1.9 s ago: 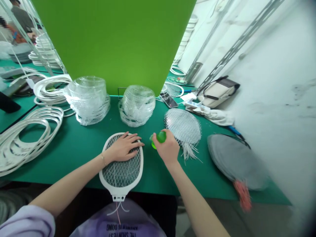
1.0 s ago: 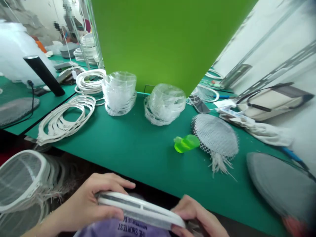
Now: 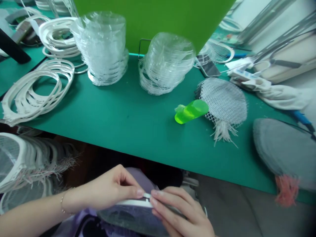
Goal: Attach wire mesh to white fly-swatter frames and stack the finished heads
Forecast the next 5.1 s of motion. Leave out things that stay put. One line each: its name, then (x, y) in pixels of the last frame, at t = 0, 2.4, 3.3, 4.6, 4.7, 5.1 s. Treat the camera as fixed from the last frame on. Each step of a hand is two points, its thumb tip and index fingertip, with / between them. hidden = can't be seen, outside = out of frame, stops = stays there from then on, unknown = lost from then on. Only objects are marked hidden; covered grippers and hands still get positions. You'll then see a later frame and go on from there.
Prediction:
assembled white swatter head: (136, 212) (145, 212) (133, 144) (124, 133) (122, 143) (127, 144)
left hand: (148, 194)/(147, 205) (132, 207)/(138, 213) (111, 122)/(114, 128) (99, 139)/(112, 129) (100, 142)/(114, 133) (113, 128)/(118, 139)
right hand: (159, 210)/(150, 200) (153, 206)/(153, 209) (166, 129)/(169, 145) (130, 138)/(132, 129) (121, 141)/(140, 140) (123, 129)/(148, 143)

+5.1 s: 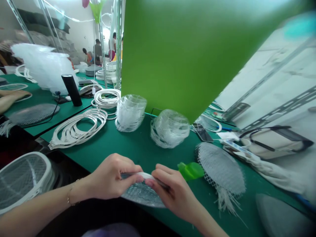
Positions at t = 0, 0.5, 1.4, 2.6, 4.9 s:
assembled white swatter head: (144, 190) (139, 173) (141, 165) stops
green plastic bottle: (191, 171) (191, 171) (157, 148) (147, 211) hidden
left hand: (144, 176)/(142, 184) (147, 154)/(147, 139) (144, 188)/(143, 160) (144, 185)/(143, 161) (137, 173)/(139, 158)
right hand: (148, 178)/(161, 193) (157, 153)/(156, 166) (159, 141)/(159, 143) (152, 197)/(150, 207) unknown

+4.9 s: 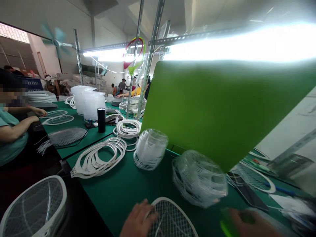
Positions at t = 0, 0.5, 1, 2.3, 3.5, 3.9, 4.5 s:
assembled white swatter head: (169, 221) (169, 221) outside hidden hidden hidden outside
left hand: outside/(160, 214) (151, 218)/(151, 207) outside/(158, 236) unknown

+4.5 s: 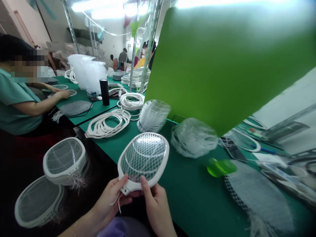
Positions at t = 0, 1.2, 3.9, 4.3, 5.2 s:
assembled white swatter head: (144, 161) (37, 197) hidden hidden hidden
white plastic swatter frame: hidden (109, 123) (148, 169) stops
white plastic swatter frame: hidden (109, 124) (196, 199) stops
oval wire mesh sheet: hidden hidden (183, 191) (162, 169) (138, 158)
oval wire mesh sheet: hidden hidden (275, 191) (262, 191) (223, 197)
left hand: (131, 174)/(134, 181) (31, 203)/(34, 215) (166, 180)/(165, 179) (151, 171)/(147, 161) (131, 160)/(128, 154)
right hand: (143, 178)/(141, 192) (110, 137)/(108, 134) (183, 210)/(181, 200) (241, 199)/(255, 193) unknown

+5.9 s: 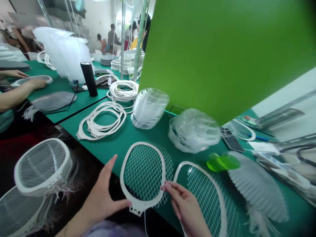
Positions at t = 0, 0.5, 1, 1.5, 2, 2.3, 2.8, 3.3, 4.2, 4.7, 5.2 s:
oval wire mesh sheet: (149, 174) (144, 170) (147, 168) stops
oval wire mesh sheet: (213, 201) (213, 201) (213, 201) (210, 201) (195, 201) (198, 204) (191, 199) (191, 195) stops
clear ribbed plastic insert: hidden hidden hidden hidden hidden hidden hidden hidden (156, 96) (169, 126) (156, 168)
clear ribbed plastic insert: hidden hidden hidden hidden hidden hidden hidden hidden (194, 125) (235, 129) (217, 162)
left hand: (129, 195)/(117, 156) (134, 203)/(125, 156) (135, 196)/(138, 167) (161, 218)/(173, 199) (166, 219)/(178, 223) (175, 224)/(176, 196) (174, 220)/(181, 187) (184, 219)/(189, 184) (147, 102)/(148, 103) (139, 149)/(166, 147) (131, 198)/(159, 200)
right hand: (164, 181)/(162, 183) (158, 176)/(158, 180) (159, 183)/(159, 175) (232, 208)/(234, 214) (230, 219)/(229, 216) (237, 224)/(226, 220) (221, 215)/(215, 212) (236, 180)/(250, 175) (209, 141)/(202, 136) (249, 173)/(244, 156) unknown

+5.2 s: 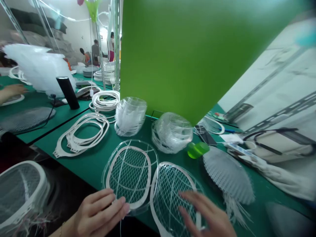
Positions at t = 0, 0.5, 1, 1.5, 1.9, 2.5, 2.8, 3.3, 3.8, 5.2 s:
clear ribbed plastic insert: (192, 158) (183, 196) stops
left hand: (106, 212)/(129, 207) (137, 171)/(136, 150) (138, 162)/(135, 151) (139, 165)/(137, 151) (139, 165)/(137, 150) (139, 165)/(137, 150) (139, 166)/(138, 151) (140, 167)/(137, 153) (141, 166)/(139, 150) (132, 149)/(134, 150)

